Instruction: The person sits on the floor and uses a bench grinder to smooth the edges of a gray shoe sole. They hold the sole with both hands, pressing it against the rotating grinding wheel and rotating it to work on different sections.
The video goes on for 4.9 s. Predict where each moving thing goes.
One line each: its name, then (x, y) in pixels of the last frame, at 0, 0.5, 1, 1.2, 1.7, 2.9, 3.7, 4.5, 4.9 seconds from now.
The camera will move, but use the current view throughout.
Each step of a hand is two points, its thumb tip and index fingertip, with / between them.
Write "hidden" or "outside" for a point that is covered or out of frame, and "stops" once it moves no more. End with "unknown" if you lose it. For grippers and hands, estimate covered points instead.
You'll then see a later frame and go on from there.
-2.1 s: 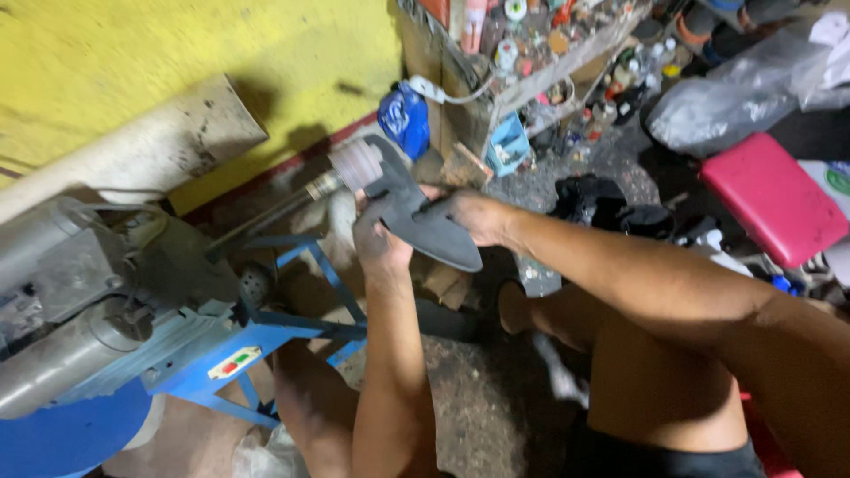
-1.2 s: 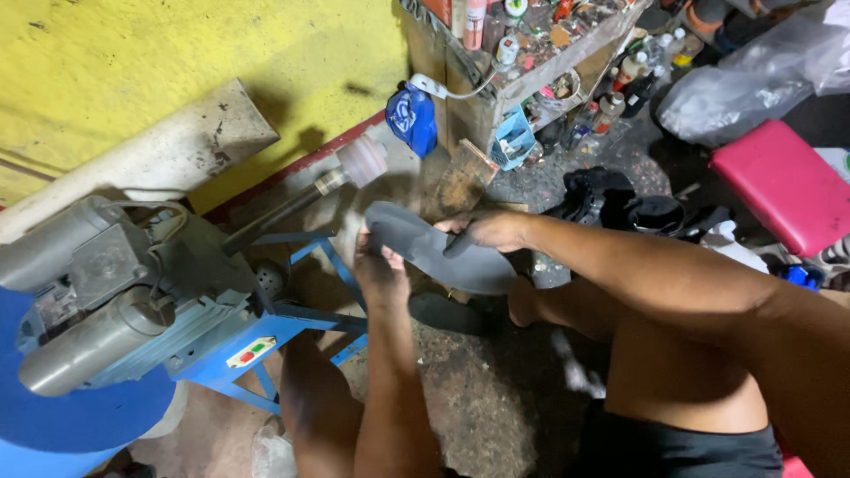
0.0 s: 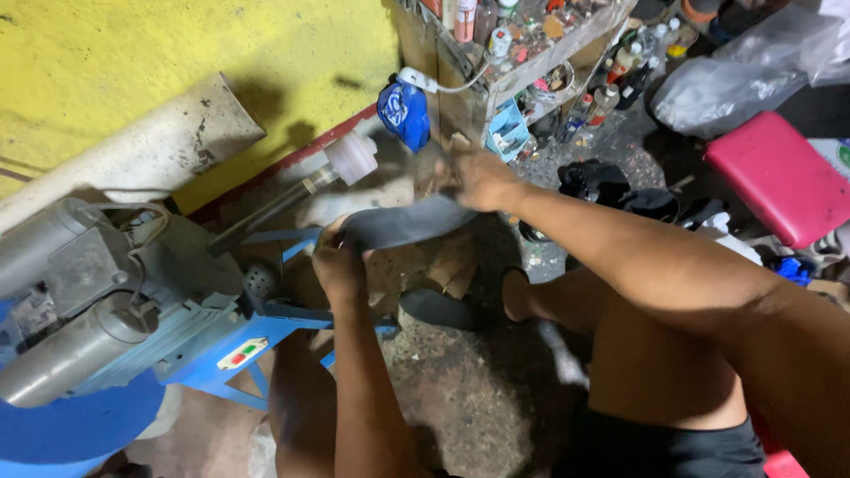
gray shoe sole: (405, 223) (389, 205) (361, 155) (363, 159) (371, 166) (373, 172) (398, 195) (395, 200) (408, 214)
left hand: (351, 232)/(352, 219) (384, 226)/(374, 206) (327, 203)/(364, 157) (326, 205)/(360, 160) (329, 203)/(361, 162) (326, 203)/(356, 160) (322, 217)/(366, 169) (353, 208)/(368, 184) (386, 207)/(381, 185)
right hand: (460, 194)/(459, 183) (407, 215)/(394, 202) (404, 186)/(400, 190) (402, 189)/(397, 191) (408, 201)/(409, 203) (395, 195)/(385, 189) (411, 218)/(404, 209) (417, 225)/(407, 220) (401, 210)/(399, 198)

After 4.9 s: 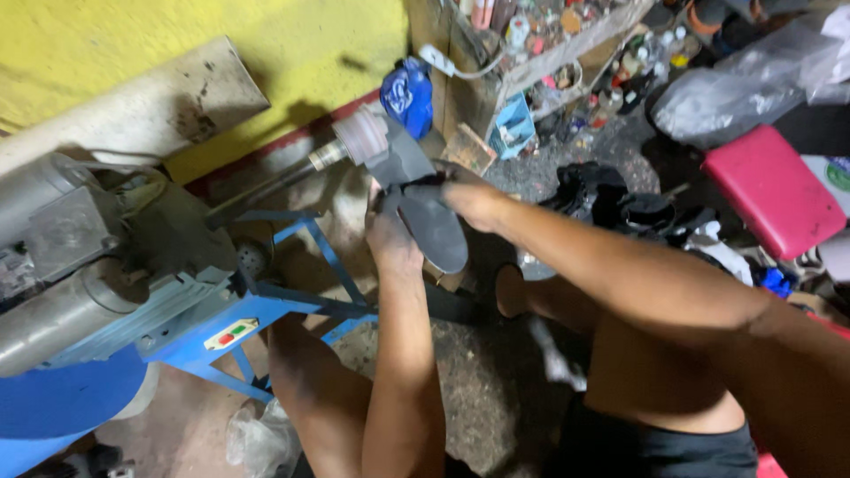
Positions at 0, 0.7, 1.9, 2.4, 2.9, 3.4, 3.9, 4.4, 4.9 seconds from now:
gray shoe sole: (417, 195) (415, 188) (427, 201) (391, 204) (356, 158) (358, 156) (343, 152) (365, 162) (346, 145)
left hand: (395, 186)/(390, 163) (377, 178)/(388, 153) (400, 185)/(377, 148) (339, 201)/(349, 179) (344, 170)/(371, 156) (344, 176)/(376, 158) (329, 166)/(377, 161) (348, 175)/(375, 161) (343, 170)/(382, 159)
right hand: (411, 191)/(408, 179) (410, 188)/(400, 188) (430, 204)/(425, 215) (427, 217)/(411, 199) (391, 183)/(381, 174) (400, 190)/(380, 175) (368, 175)/(367, 169) (387, 178)/(376, 173) (393, 177)/(384, 172)

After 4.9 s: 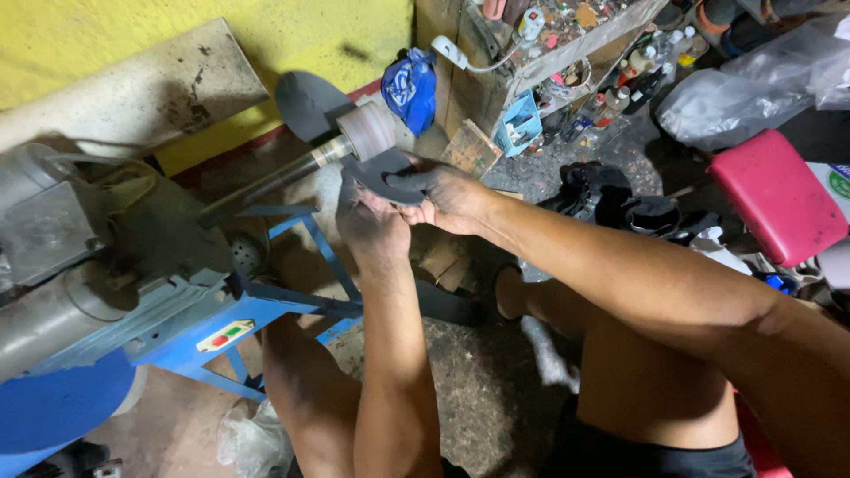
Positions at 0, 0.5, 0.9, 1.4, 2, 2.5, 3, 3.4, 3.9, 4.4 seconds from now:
gray shoe sole: (348, 143) (369, 175) (364, 165) (378, 173) (369, 167) (390, 197) (371, 174) (393, 180) (398, 181) (376, 175)
left hand: (344, 170)/(385, 158) (352, 188)/(361, 173) (343, 175)/(365, 156) (355, 192)/(364, 169) (341, 180)/(358, 156) (351, 188)/(366, 165) (357, 175)/(356, 158) (351, 180)/(364, 159) (352, 182)/(364, 164) (333, 190)/(341, 186)
right hand: (397, 178)/(387, 172) (405, 195)/(392, 194) (401, 181)/(393, 201) (408, 193)/(398, 197) (384, 185)/(364, 193) (402, 209)/(389, 198) (378, 180)/(363, 180) (394, 183)/(374, 175) (396, 184)/(374, 181) (385, 180)/(361, 186)

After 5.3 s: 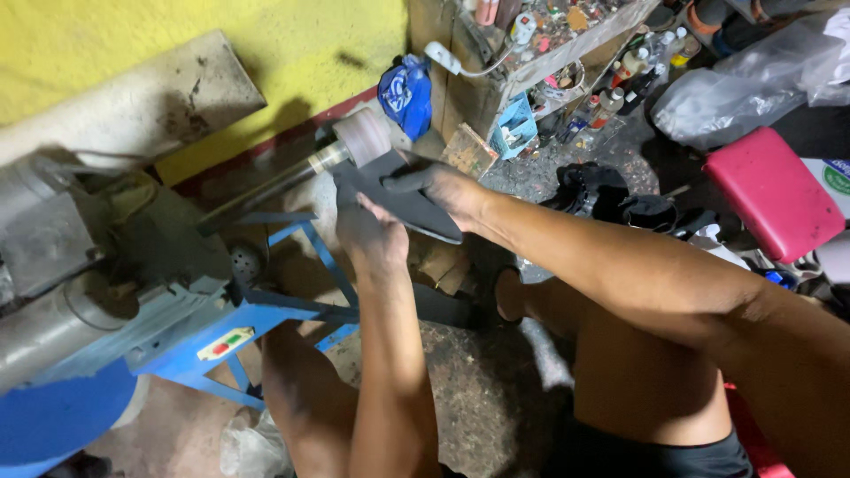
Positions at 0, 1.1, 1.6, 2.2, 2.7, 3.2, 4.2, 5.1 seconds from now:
gray shoe sole: (392, 187) (394, 208) (393, 194) (405, 222) (404, 210) (404, 215) (420, 224) (419, 215)
left hand: (343, 189)/(353, 174) (343, 189)/(355, 168) (344, 184)/(352, 168) (350, 191)/(354, 177) (342, 187)/(353, 171) (344, 189)/(356, 179) (360, 199)/(364, 183) (363, 203)/(362, 183)
right hand: (389, 184)/(370, 168) (385, 198)/(367, 191) (376, 177)/(360, 174) (386, 184)/(375, 153) (383, 178)/(372, 180) (385, 176)/(369, 185) (407, 194)/(387, 183) (404, 190)/(392, 191)

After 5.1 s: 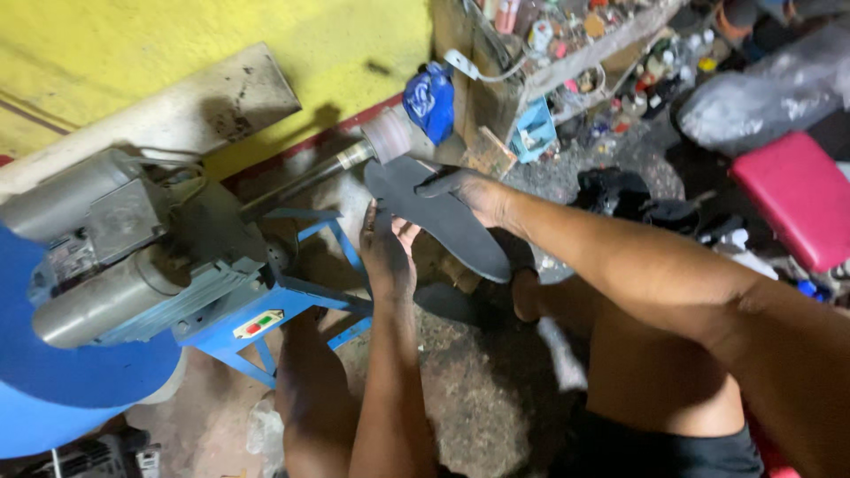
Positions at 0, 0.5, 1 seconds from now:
gray shoe sole: (436, 216) (444, 213) (468, 223)
left hand: (382, 204)/(382, 186) (363, 225)/(366, 211) (241, 338)/(268, 322)
right hand: (422, 192)/(411, 193) (423, 196)/(414, 196) (452, 203)/(444, 184)

